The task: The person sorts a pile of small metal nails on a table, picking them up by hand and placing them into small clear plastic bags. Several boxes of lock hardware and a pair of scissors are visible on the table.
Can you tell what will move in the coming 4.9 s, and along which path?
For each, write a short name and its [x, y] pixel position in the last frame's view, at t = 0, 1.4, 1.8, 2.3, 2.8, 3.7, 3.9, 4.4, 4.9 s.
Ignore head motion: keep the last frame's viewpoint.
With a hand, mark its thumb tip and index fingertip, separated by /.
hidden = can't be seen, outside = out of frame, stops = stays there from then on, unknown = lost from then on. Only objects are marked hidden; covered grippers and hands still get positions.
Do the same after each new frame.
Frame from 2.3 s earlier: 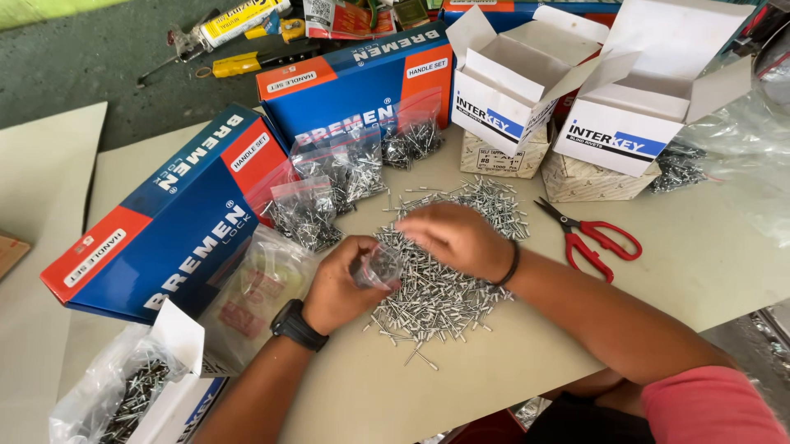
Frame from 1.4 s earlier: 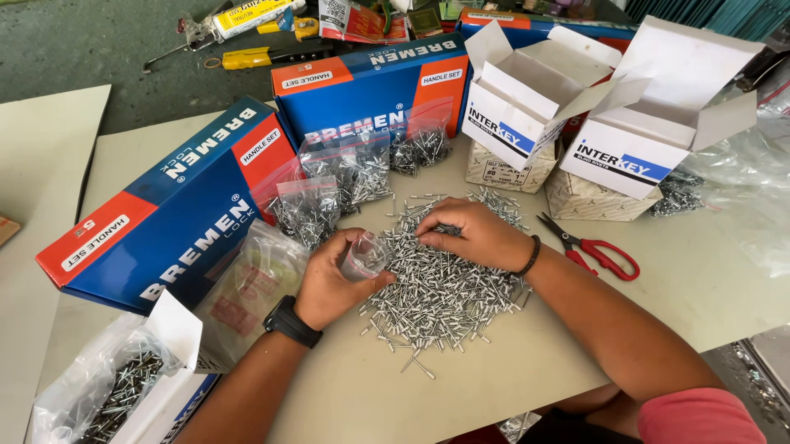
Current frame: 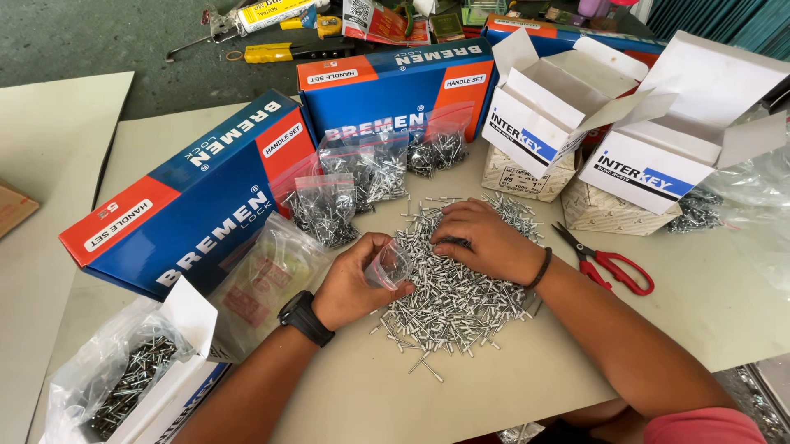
pinch of silver nails: hidden hidden hidden hidden hidden hidden [440, 230] [408, 241] hidden
right hand: [435, 249]/[435, 245] [440, 236]/[436, 236] [434, 234]/[423, 230] [405, 239]/[390, 220] [444, 248]/[447, 247] [446, 255]/[441, 255] [442, 228]/[438, 229] [410, 244]/[402, 235] [442, 265]/[437, 254]

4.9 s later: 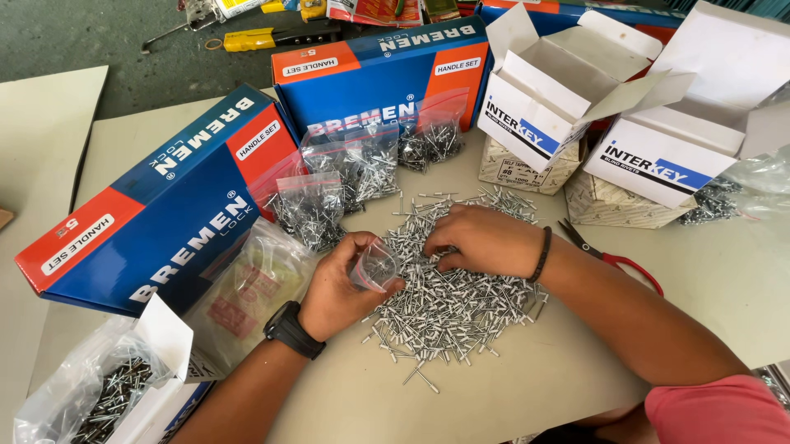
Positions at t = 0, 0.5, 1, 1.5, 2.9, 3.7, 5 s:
pinch of silver nails: hidden [431, 229] [407, 226] hidden hidden hidden hidden
right hand: [433, 269]/[429, 256] [435, 226]/[423, 227] [419, 224]/[408, 222] [438, 264]/[436, 253] [432, 267]/[424, 251] [436, 231]/[431, 224] [436, 258]/[435, 252]

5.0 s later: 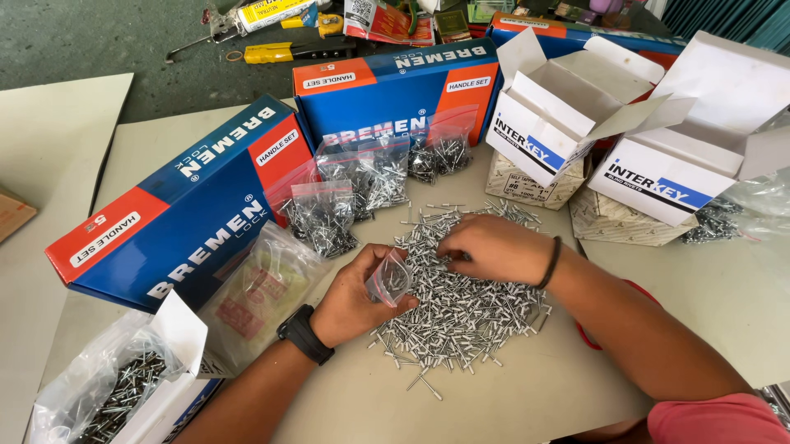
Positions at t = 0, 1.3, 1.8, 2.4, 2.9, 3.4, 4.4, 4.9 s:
right hand: [444, 266]/[443, 260] [418, 235]/[406, 227] [437, 256]/[434, 262] [427, 236]/[415, 233] [436, 300]/[435, 287] [454, 249]/[442, 249] [452, 245]/[441, 246] [413, 267]/[394, 256]

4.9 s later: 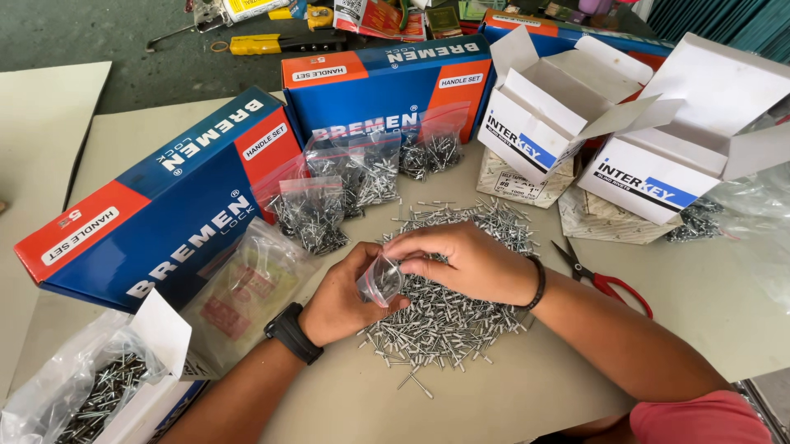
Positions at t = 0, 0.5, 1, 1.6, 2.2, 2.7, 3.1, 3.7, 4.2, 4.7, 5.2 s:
pinch of silver nails: hidden hidden [442, 248] [384, 266] hidden hidden hidden hidden hidden hidden hidden
pinch of silver nails: hidden hidden hidden hidden hidden hidden hidden hidden [416, 229] [397, 249] hidden
right hand: [404, 264]/[384, 253] [435, 264]/[437, 265] [446, 251]/[431, 245] [396, 266]/[381, 259] [435, 272]/[436, 265] [444, 243]/[442, 242] [398, 277]/[380, 274] [432, 261]/[430, 262] [418, 228]/[409, 229] [402, 254]/[384, 235] [420, 285]/[420, 278]

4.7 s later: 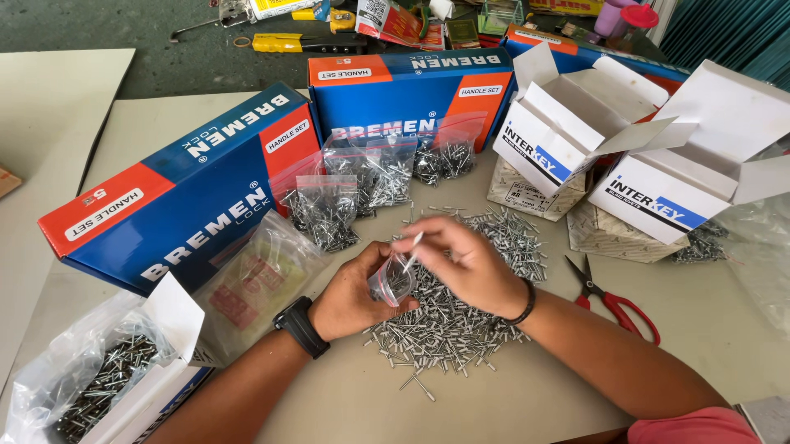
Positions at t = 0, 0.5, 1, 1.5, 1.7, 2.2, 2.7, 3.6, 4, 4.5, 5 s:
pinch of silver nails: hidden hidden hidden [435, 239] [407, 272] hidden hidden hidden hidden hidden hidden
right hand: [418, 254]/[402, 234] [431, 287]/[431, 280] [435, 281]/[432, 278] [449, 232]/[440, 233] [421, 263]/[413, 260] [436, 282]/[430, 267] [444, 256]/[439, 257] [435, 254]/[419, 244] [437, 280]/[439, 282] [447, 256]/[441, 255] [404, 275]/[385, 260]

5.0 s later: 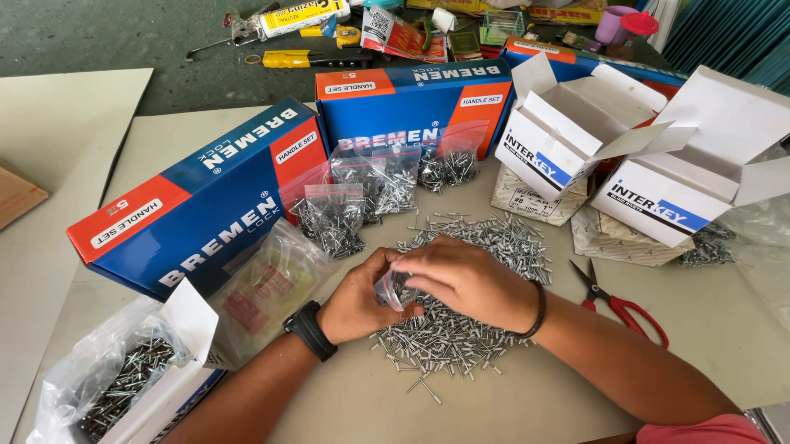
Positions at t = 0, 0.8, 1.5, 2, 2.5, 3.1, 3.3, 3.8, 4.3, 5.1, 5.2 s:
small clear plastic zip bag: [393, 289] [397, 284] [398, 285] [399, 284] [397, 285] [398, 285] [398, 284] [398, 284] [352, 261] [327, 268] [329, 270]
left hand: [419, 309]/[408, 268] [420, 310]/[410, 269] [420, 310]/[410, 268] [422, 311]/[411, 268] [423, 311]/[412, 270] [420, 310]/[409, 268] [422, 312]/[410, 269] [423, 311]/[410, 269] [371, 247]/[369, 230] [294, 235]/[353, 225] [294, 235]/[358, 228]
right hand: [410, 279]/[392, 264] [440, 271]/[439, 271] [448, 272]/[442, 259] [456, 276]/[452, 261] [455, 250]/[448, 253] [420, 264]/[401, 250] [444, 257]/[433, 243] [454, 254]/[444, 253] [452, 270]/[443, 262] stops

